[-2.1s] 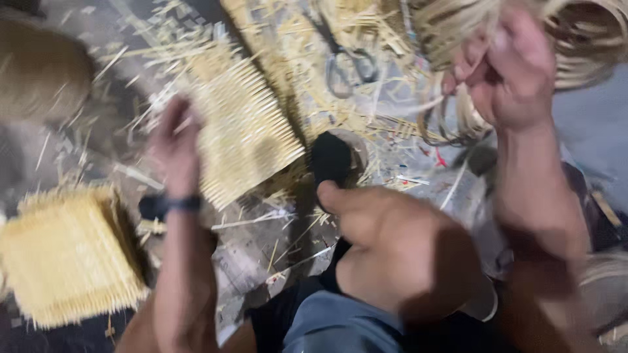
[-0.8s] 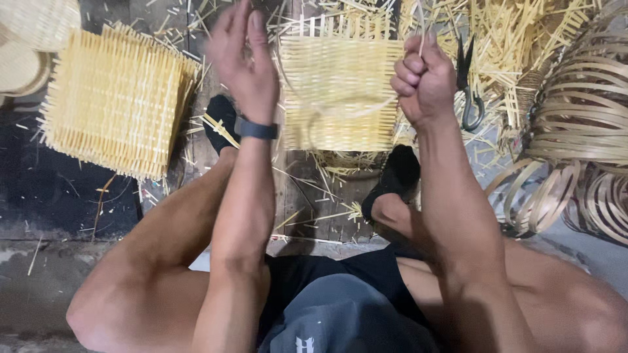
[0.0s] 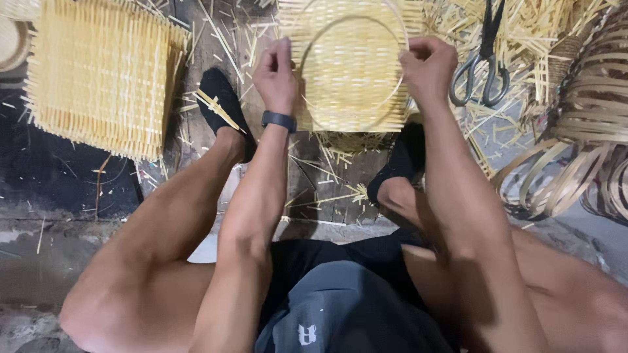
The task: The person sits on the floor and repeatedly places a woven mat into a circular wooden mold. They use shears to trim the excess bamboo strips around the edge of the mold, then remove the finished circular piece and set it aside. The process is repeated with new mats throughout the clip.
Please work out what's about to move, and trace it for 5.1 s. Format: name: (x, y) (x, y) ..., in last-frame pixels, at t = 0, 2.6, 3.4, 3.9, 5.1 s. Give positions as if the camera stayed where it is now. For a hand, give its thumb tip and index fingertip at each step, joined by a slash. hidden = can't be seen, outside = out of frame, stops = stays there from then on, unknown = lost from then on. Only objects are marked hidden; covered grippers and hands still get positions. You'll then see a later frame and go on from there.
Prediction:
thin bamboo hoop: (351, 54) (367, 65) (362, 77) (357, 84) (366, 78)
woven bamboo mat: (351, 64) (373, 61) (352, 81) (355, 87) (370, 80)
left hand: (286, 42)/(287, 39) (360, 15)/(345, 17) (365, 18)/(348, 29) (364, 25)/(345, 19) (367, 49)/(358, 21)
right hand: (404, 53)/(407, 47) (333, 119)/(337, 90) (395, 30)/(400, 41) (394, 11)/(393, 17) unknown

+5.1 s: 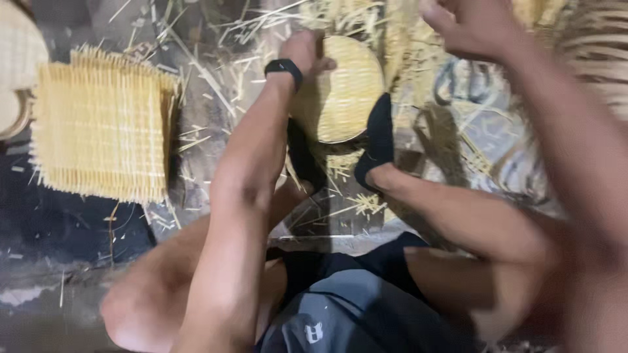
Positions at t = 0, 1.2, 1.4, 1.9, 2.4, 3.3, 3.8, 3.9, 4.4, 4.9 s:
woven bamboo mat: (341, 90) (341, 77) (338, 76) (351, 83) (347, 81) (346, 82) (350, 88) stops
round wooden mold with handle: hidden (341, 75) (339, 73) (352, 80) (349, 81) (348, 82) (350, 87) stops
large metal shears: (465, 74) (465, 74) (465, 74) (465, 74) (447, 73) (416, 94) (399, 87) (391, 83) (395, 86) (400, 82)
left hand: (333, 62)/(321, 39) (288, 92)/(253, 67) (275, 95)/(246, 71) (302, 74)/(277, 49) (365, 103)/(338, 58) (361, 105)/(340, 54) (357, 115)/(354, 60) (355, 118)/(357, 63) (355, 113)/(362, 63) (351, 119)/(336, 65)

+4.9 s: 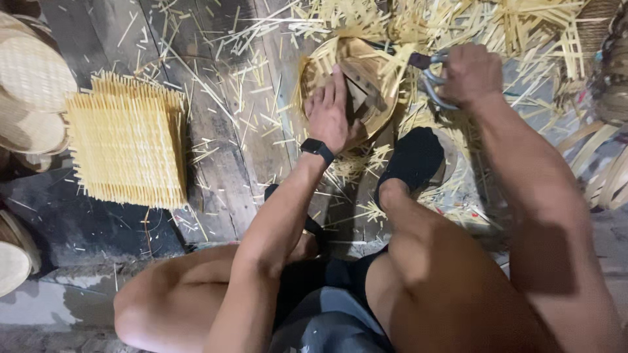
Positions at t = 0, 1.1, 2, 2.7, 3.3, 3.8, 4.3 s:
woven bamboo mat: (351, 91) (343, 98) (346, 99) (350, 95) (343, 103) (344, 102) (369, 107)
round wooden mold with handle: (353, 91) (346, 98) (348, 99) (351, 97) (344, 103) (345, 102) (369, 107)
large metal shears: (424, 65) (415, 70) (403, 70) (400, 62) (411, 66) (433, 47) (489, 49)
left hand: (355, 124)/(330, 69) (366, 118)/(317, 79) (355, 140)/(350, 73) (353, 134)/(349, 72) (344, 124)/(355, 78) (361, 134)/(358, 94) (352, 65)/(343, 49)
right hand: (435, 79)/(452, 72) (425, 88)/(452, 62) (414, 85)/(430, 65) (421, 74)/(437, 62) (427, 82)/(438, 64) (442, 64)/(455, 56) (410, 89)/(420, 78)

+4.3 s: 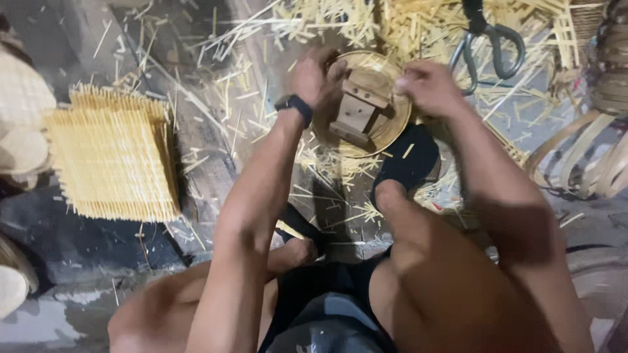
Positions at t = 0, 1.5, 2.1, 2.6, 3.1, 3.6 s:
thin bamboo hoop: hidden hidden hidden hidden (320, 68) (288, 80)
woven bamboo mat: (361, 104) (362, 93) (347, 90) (343, 67) (317, 68) (283, 79)
round wooden mold with handle: (361, 104) (361, 92) (347, 90) (359, 84) (366, 89) (415, 108)
left hand: (340, 63)/(330, 46) (323, 129)/(323, 123) (316, 119)/(318, 119) (317, 96)/(312, 69) (265, 60)/(272, 56) (320, 73)/(297, 57)
right hand: (402, 83)/(412, 70) (397, 119)/(393, 118) (382, 109)/(411, 75) (354, 89)/(344, 85) (392, 88)/(375, 86) (454, 114)/(423, 90)

